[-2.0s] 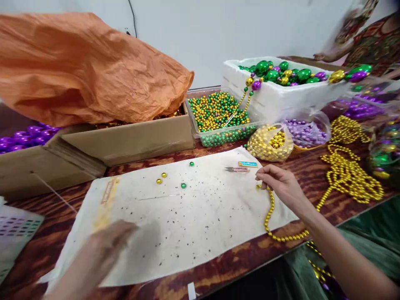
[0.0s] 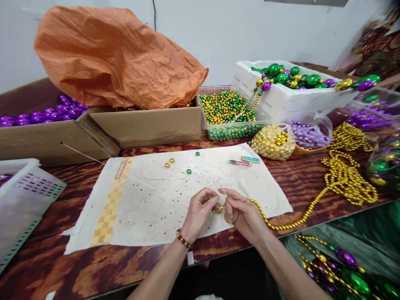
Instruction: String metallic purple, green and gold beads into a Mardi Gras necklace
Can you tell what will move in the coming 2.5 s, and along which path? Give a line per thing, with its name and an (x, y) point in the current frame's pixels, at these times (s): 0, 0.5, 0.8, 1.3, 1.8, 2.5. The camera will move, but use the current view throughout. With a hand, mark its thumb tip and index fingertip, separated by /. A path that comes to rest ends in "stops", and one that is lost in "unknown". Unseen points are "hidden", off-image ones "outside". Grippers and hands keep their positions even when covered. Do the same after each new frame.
long gold bead strand: (301, 222) (296, 221) (295, 221) (290, 220) (292, 220) (284, 214)
white thread: (147, 185) (144, 193) (143, 184) (143, 182) (140, 187) (131, 184)
left hand: (218, 196)/(219, 198) (216, 196)/(217, 201) (213, 195)/(214, 201) (208, 192)/(211, 197) (201, 197)/(205, 201) (179, 216)/(183, 224)
right hand: (228, 199)/(220, 191) (223, 203)/(215, 194) (223, 195)/(217, 196) (218, 187)/(216, 191) (212, 186)/(210, 186) (200, 218)/(196, 216)

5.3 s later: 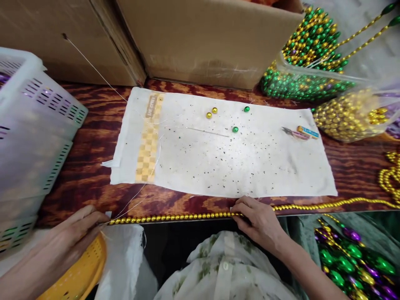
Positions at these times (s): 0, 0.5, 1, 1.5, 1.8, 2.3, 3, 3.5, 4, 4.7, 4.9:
long gold bead strand: (325, 206) (359, 203) (348, 204) (340, 204) (394, 196) stops
short gold bead strand: (172, 218) (225, 163) (251, 159) (253, 155) hidden (160, 122) (158, 116) stops
white thread: hidden (156, 124) (159, 121) (128, 98) (260, 157) (186, 137) (209, 140) (207, 139) (200, 141) (199, 143) (198, 144)
small thread snips: (295, 133) (295, 133) (295, 133) (295, 133) (295, 133) (295, 133) (294, 130) (293, 128) (332, 114) (299, 154) (294, 153)
right hand: (238, 214)/(233, 214) (266, 170)/(261, 171) unknown

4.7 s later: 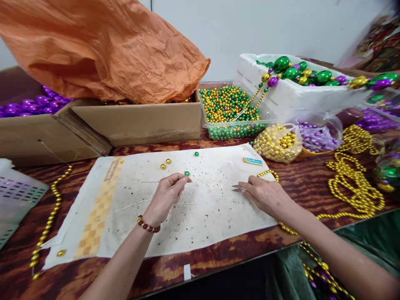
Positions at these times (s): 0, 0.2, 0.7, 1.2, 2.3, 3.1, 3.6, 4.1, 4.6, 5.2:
white thread: (134, 204) (132, 206) (123, 210) (122, 211) (137, 204) (137, 204) (129, 204) (125, 197) (156, 186) (116, 184)
small thread snips: (242, 188) (239, 187) (195, 208) (188, 211) (236, 162) (236, 154) stops
long beading needle: (152, 182) (152, 182) (152, 182) (152, 182) (152, 182) (152, 182) (152, 182) (152, 182) (159, 185) (167, 190)
left hand: (190, 176)/(191, 183) (188, 177)/(190, 183) (170, 180)/(174, 182) (167, 183)/(172, 185) (128, 263)/(125, 276) unknown
right hand: (246, 190)/(242, 186) (243, 190)/(240, 187) (199, 211)/(196, 206) (192, 213)/(190, 209) (238, 164)/(237, 158) (237, 155)/(237, 153) (173, 210)/(174, 213) (180, 196)/(180, 200) (187, 187)/(186, 194) (174, 187)/(175, 195)

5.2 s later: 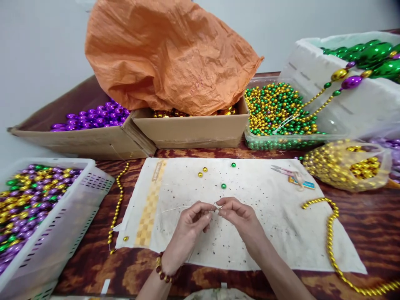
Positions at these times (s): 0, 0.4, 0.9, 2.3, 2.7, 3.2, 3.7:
white thread: (178, 208) (176, 209) (176, 209) (160, 244) (233, 229) (219, 220) (169, 217)
long beading needle: (214, 208) (213, 213) (215, 214) (206, 236) (228, 222) (242, 201) (235, 210)
round green bead: (224, 186) (224, 186) (224, 186) (224, 186) (224, 186) (222, 183) (214, 186)
left hand: (213, 213)/(217, 210) (213, 219)/(219, 212) (214, 219)/(220, 213) (203, 237)/(209, 240) (222, 214)/(226, 215) (225, 184)/(226, 181) (213, 183)/(219, 181)
right hand: (222, 209)/(223, 218) (219, 214)/(222, 224) (220, 215)/(222, 223) (324, 217)/(324, 213) (238, 226)/(232, 230) (260, 225)/(256, 228) (251, 227)/(247, 231)

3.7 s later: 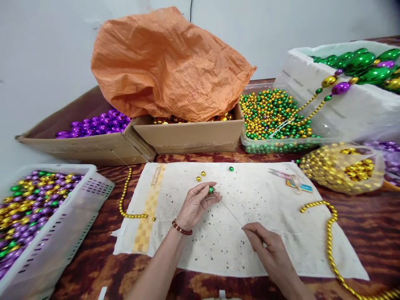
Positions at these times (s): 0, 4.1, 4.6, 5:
handful of mixed beads: hidden (22, 239) (17, 241) (1, 255)
left hand: (210, 187)/(216, 184) (12, 226)/(26, 229) (2, 226)/(23, 219) unknown
right hand: (248, 231)/(245, 235) outside/(19, 219) outside/(24, 216) outside

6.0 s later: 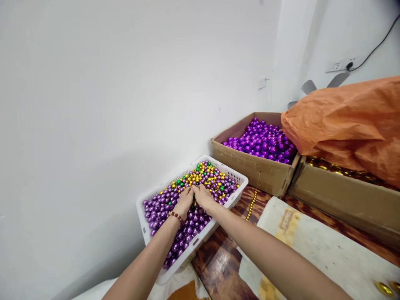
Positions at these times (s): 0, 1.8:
handful of mixed beads: (194, 201) (349, 259)
left hand: (195, 188)/(199, 189) (349, 226)/(353, 237)
right hand: (191, 188)/(195, 189) (354, 244)/(342, 236)

